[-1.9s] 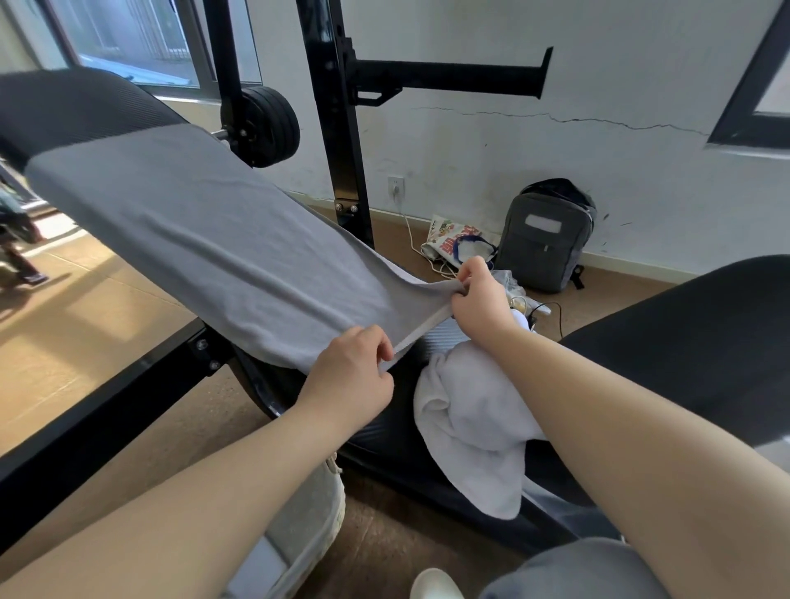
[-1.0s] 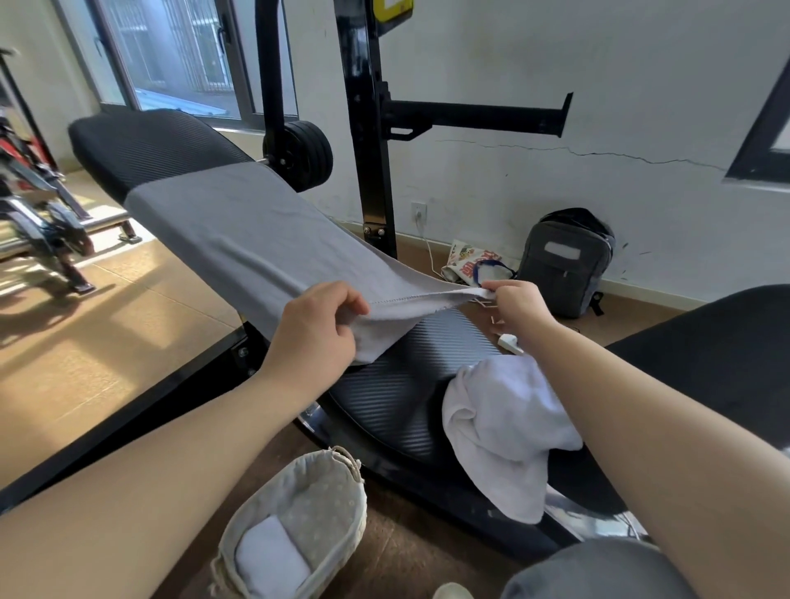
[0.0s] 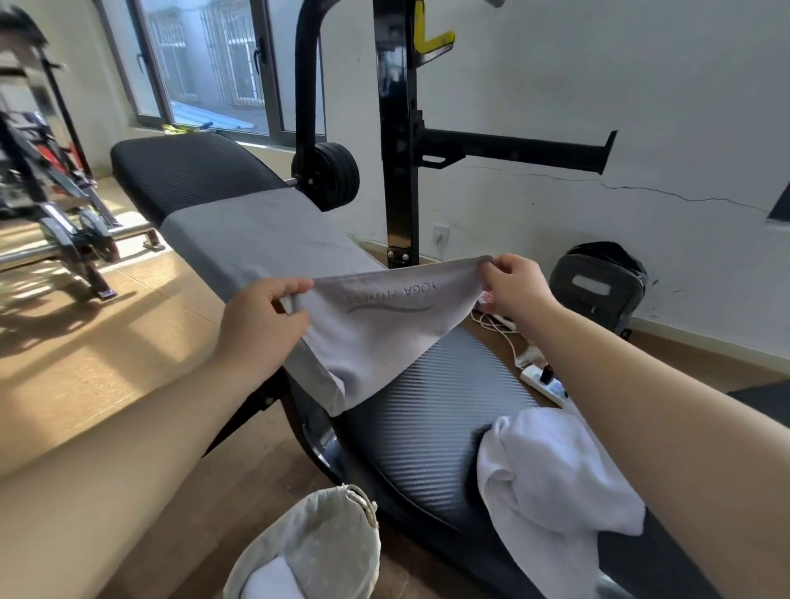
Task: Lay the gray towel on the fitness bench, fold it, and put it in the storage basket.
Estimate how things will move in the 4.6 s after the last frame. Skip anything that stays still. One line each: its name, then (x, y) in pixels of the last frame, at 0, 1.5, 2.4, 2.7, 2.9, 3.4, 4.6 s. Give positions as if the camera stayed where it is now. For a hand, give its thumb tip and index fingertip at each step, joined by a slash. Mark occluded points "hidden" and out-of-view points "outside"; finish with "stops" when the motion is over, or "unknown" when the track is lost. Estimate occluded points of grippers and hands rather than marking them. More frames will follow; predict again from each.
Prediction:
gray towel: (339, 309) (290, 291) (296, 288) (292, 281) (285, 272) (276, 253) (270, 415)
left hand: (299, 310)/(311, 278) (161, 209)/(156, 192) (177, 233)/(175, 227) (174, 231)/(173, 222) (162, 216)/(161, 209) (111, 208)/(120, 193) (81, 357)/(87, 354)
right hand: (484, 262)/(483, 281) (312, 192)/(310, 204) (315, 210)/(311, 198) (327, 200)/(323, 190) (333, 183)/(329, 176) (357, 140)/(349, 136) (392, 296)/(385, 293)

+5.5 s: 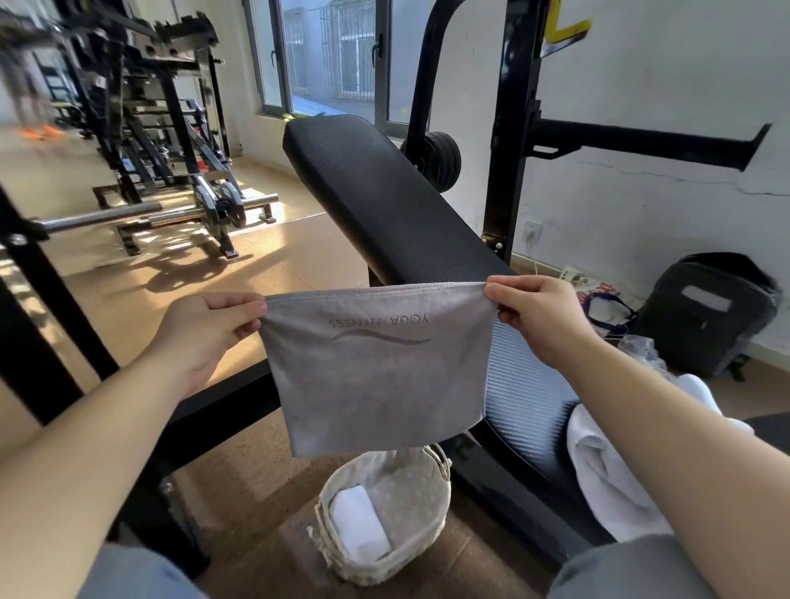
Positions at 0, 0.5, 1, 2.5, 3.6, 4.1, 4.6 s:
gray towel: (377, 368) (360, 372) (349, 375) (377, 412) (392, 390) (393, 390) (370, 390)
left hand: (262, 307)/(261, 301) (244, 308)/(255, 301) (239, 305)/(241, 300) (365, 331)/(357, 322) (349, 345)/(350, 344) (346, 360)/(356, 358) (318, 336)/(328, 341)
right hand: (484, 287)/(486, 282) (464, 294)/(460, 296) (450, 298)/(446, 304) (368, 327)/(367, 330) (409, 326)/(405, 323) (413, 320)/(408, 319) (409, 337)/(404, 337)

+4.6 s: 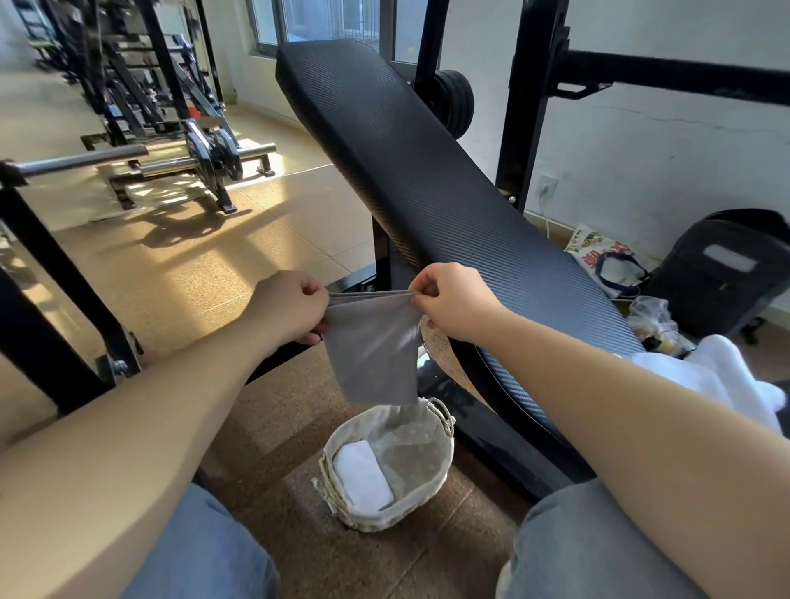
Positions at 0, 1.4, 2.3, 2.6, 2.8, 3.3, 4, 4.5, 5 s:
gray towel: (374, 347) (380, 323) (376, 319) (374, 333) (370, 338) (368, 323) (378, 316) (375, 315) (375, 302)
left hand: (319, 290)/(329, 295) (341, 293)/(346, 255) (335, 289)/(332, 293) (330, 266)/(330, 270) (328, 268)/(309, 261) (338, 302)/(344, 263) (337, 305)/(349, 257) (330, 297)/(345, 274) (315, 276)/(340, 279)
right hand: (416, 292)/(411, 292) (430, 268)/(407, 261) (422, 290)/(406, 284) (419, 268)/(416, 258) (417, 272)/(423, 246) (410, 297)/(397, 267) (409, 295)/(400, 253) (427, 289)/(399, 273) (419, 267)/(433, 234)

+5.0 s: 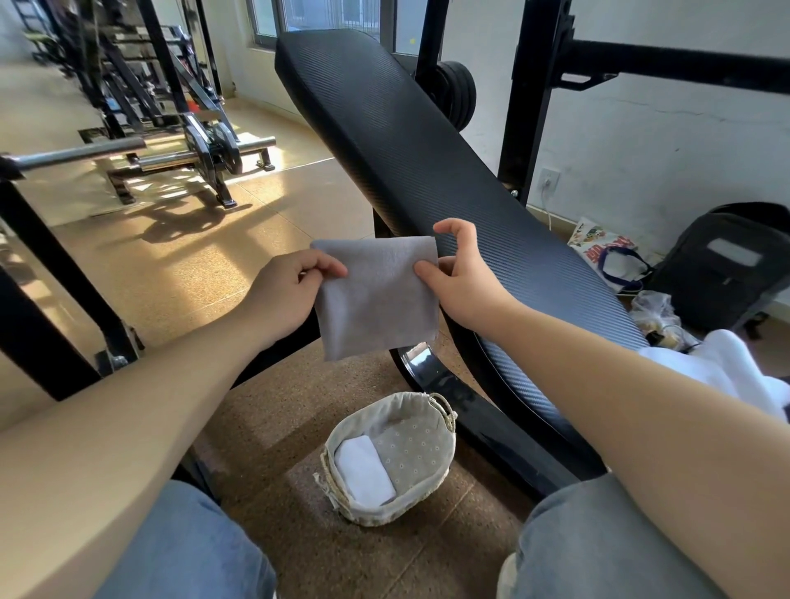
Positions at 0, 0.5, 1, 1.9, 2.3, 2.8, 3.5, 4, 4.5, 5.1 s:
gray towel: (377, 296) (371, 287) (371, 285) (385, 314) (389, 288) (382, 295) (363, 329) (388, 387) (395, 437) (392, 440)
left hand: (316, 270)/(342, 273) (330, 276)/(347, 250) (334, 315)/(347, 256) (340, 305)/(367, 265) (342, 284)/(343, 250) (381, 279)/(347, 239) (359, 306)/(328, 263) (371, 371)/(354, 342) (372, 467)/(380, 451) (369, 487)/(378, 469)
right hand: (422, 261)/(436, 227) (407, 288)/(397, 253) (412, 297)/(401, 249) (400, 308)/(375, 258) (417, 289)/(399, 247) (389, 311)/(381, 244) (381, 353)/(353, 278) (406, 402)/(383, 342) (409, 445)/(389, 404) (397, 446)/(391, 415)

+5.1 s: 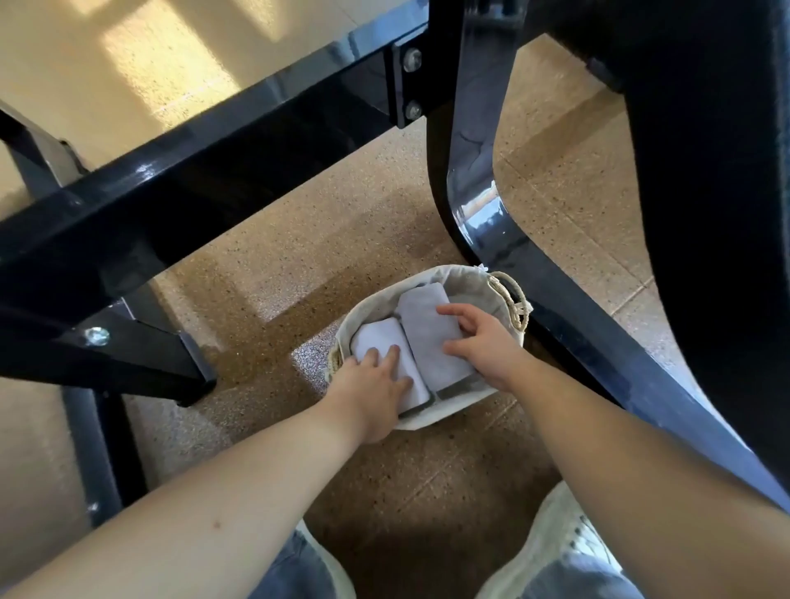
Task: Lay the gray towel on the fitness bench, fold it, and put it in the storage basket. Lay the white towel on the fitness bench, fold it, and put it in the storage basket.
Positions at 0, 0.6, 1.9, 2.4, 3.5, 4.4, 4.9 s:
gray towel: (431, 336) (426, 345) (423, 334) (437, 353) stops
left hand: (396, 397)/(410, 369) (391, 392)/(408, 372) (399, 377)/(409, 344) (400, 391)/(412, 362) outside outside outside
right hand: (439, 346)/(432, 304) (452, 360)/(425, 314) (426, 379)/(405, 334) (467, 382)/(452, 328) unknown

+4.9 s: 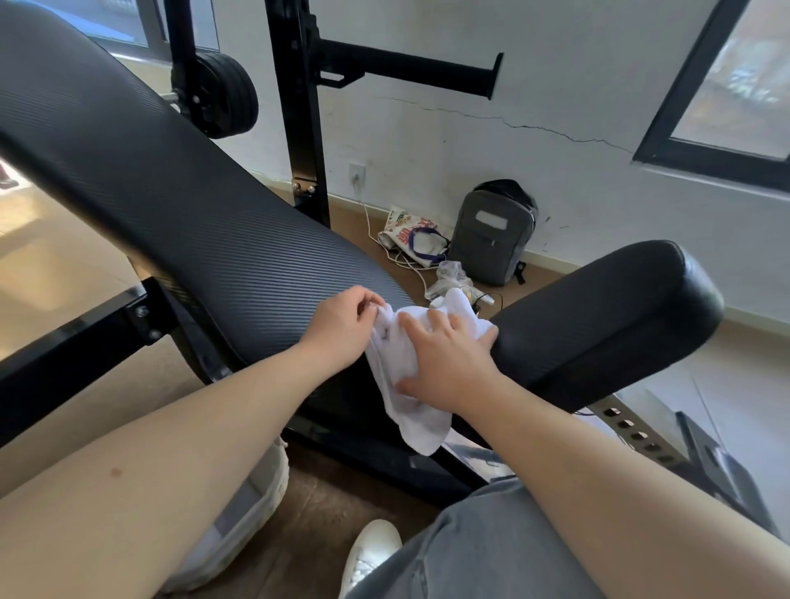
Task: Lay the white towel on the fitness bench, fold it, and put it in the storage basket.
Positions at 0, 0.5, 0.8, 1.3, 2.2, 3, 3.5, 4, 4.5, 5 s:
crumpled white towel: (417, 371) (393, 363) (410, 352) (417, 306) (414, 322) (389, 281) (372, 315) (344, 302) (339, 290) (337, 304)
left hand: (369, 302)/(381, 305) (375, 300)/(378, 285) (383, 340)/(392, 296) (360, 266)/(374, 264) (385, 279)/(385, 294) (338, 247)/(369, 226) (365, 277)/(371, 223) (321, 257)/(307, 227) (273, 239)/(288, 231) (290, 277)/(292, 265)
right hand: (399, 376)/(401, 315) (428, 316)/(420, 318) (451, 257)/(435, 247) (465, 197)/(448, 189) (422, 233)/(417, 208) (448, 227)/(428, 210) (375, 229)/(366, 202) (382, 274)/(376, 224) (387, 252)/(372, 213) (384, 225)/(379, 215)

